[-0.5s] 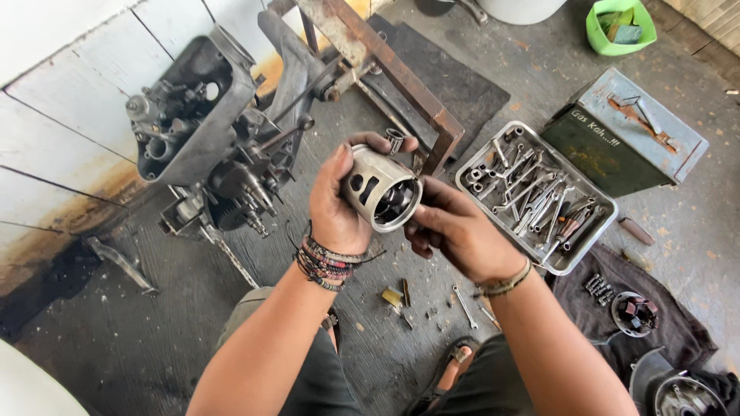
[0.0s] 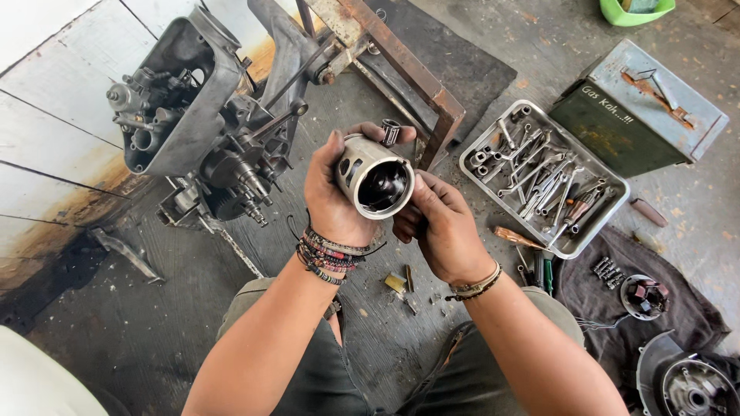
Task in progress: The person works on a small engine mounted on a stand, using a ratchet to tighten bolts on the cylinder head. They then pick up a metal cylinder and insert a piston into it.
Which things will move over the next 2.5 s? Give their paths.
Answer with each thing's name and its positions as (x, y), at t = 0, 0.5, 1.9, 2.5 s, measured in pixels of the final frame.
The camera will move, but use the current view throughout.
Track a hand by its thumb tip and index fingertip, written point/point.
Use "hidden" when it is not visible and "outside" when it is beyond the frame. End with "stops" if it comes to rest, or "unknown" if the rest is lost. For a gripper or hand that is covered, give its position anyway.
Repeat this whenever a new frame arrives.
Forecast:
silver metal piston: (375, 178) (389, 185) (380, 184) (388, 188)
small needle roller bearing: (390, 132) (407, 136) (392, 144) (403, 150)
left hand: (338, 137)/(378, 136) (357, 142)/(390, 140) (352, 153)/(383, 150) (372, 153)/(395, 148)
right hand: (412, 180)/(392, 188) (414, 182)/(410, 198) (411, 193)/(398, 201) (427, 181)/(421, 187)

